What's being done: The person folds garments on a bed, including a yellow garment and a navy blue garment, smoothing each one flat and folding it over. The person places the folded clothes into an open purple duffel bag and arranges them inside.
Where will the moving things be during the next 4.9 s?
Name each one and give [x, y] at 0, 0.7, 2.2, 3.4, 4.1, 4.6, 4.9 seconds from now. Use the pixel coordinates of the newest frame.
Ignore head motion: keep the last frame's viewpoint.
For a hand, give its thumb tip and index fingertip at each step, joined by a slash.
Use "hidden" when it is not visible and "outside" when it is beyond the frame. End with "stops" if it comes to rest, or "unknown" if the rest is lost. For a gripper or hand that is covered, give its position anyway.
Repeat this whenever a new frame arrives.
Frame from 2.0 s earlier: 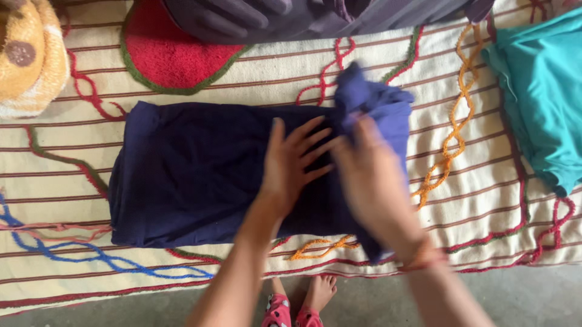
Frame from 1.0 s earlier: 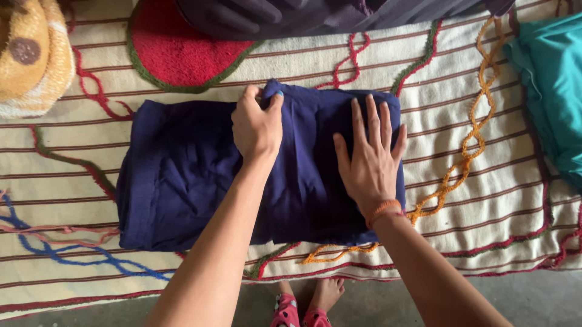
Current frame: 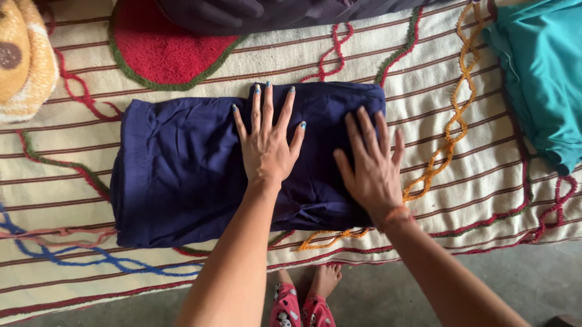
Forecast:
navy blue garment: [249, 165] [243, 161] [262, 161] [259, 168] [256, 163] [251, 170] [246, 167]
left hand: [303, 126]/[292, 90] [375, 104]/[366, 75] [348, 166]/[342, 132] [317, 141]/[320, 104] [315, 139]/[297, 103] [286, 149]/[275, 111] [274, 135]/[264, 110]
right hand: [339, 153]/[354, 116] [360, 233]/[361, 213] [350, 164]/[354, 128] [346, 167]/[357, 131] [342, 166]/[353, 130] [365, 157]/[393, 141] [345, 145]/[360, 137]

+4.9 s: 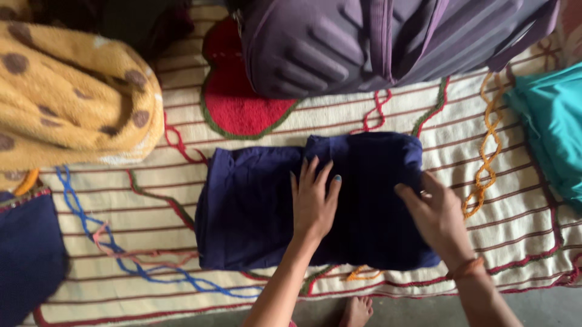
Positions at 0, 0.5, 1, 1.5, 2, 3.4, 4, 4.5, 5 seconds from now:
navy blue garment: [318, 202] [262, 206] [260, 208] [262, 209] [263, 212] [257, 206] [260, 212] [266, 215] [267, 217]
left hand: [340, 177]/[330, 158] [260, 194]/[246, 175] [233, 196]/[215, 177] [265, 190]/[263, 157] [269, 190]/[266, 158] [254, 219]/[238, 193] [244, 184]/[224, 163] [227, 198]/[205, 207] [241, 219]/[212, 201]
right hand: [399, 185]/[408, 179] [270, 217]/[263, 201] [260, 189]/[274, 158] [262, 196]/[271, 164] [271, 256]/[289, 220] [271, 231]/[273, 199] [269, 191]/[278, 155] [298, 192]/[320, 179] [297, 206]/[315, 195]

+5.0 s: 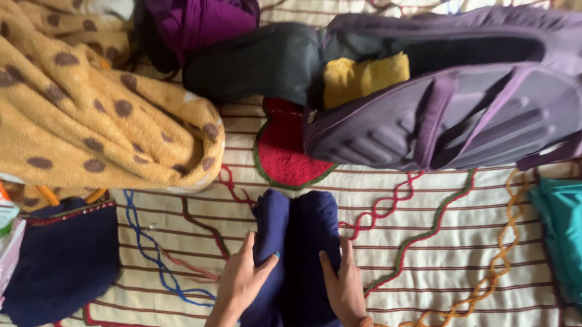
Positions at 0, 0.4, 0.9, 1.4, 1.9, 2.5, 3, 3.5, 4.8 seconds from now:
navy blue garment: [296, 259] [390, 243] [515, 80] [424, 117] [402, 163] [423, 135] [434, 131] [454, 129] [439, 131]
purple duffel bag: [441, 95] [441, 95] [441, 95] [441, 95] [441, 95] [441, 95] [415, 123] [440, 91] [464, 65]
left hand: [273, 257]/[248, 234] [339, 246]/[317, 211] [444, 40]/[420, 54] [376, 131]/[343, 119] [350, 170]/[339, 175] [373, 135]/[399, 101] [411, 130]/[423, 86] [439, 111]/[431, 112] [478, 155]/[493, 127]
right hand: [324, 255]/[340, 245] [445, 239]/[457, 215] outside [488, 120]/[489, 115] [447, 158]/[448, 162] [469, 132]/[462, 128] [461, 135]/[462, 134] [480, 118]/[471, 122] [509, 117]/[500, 104]

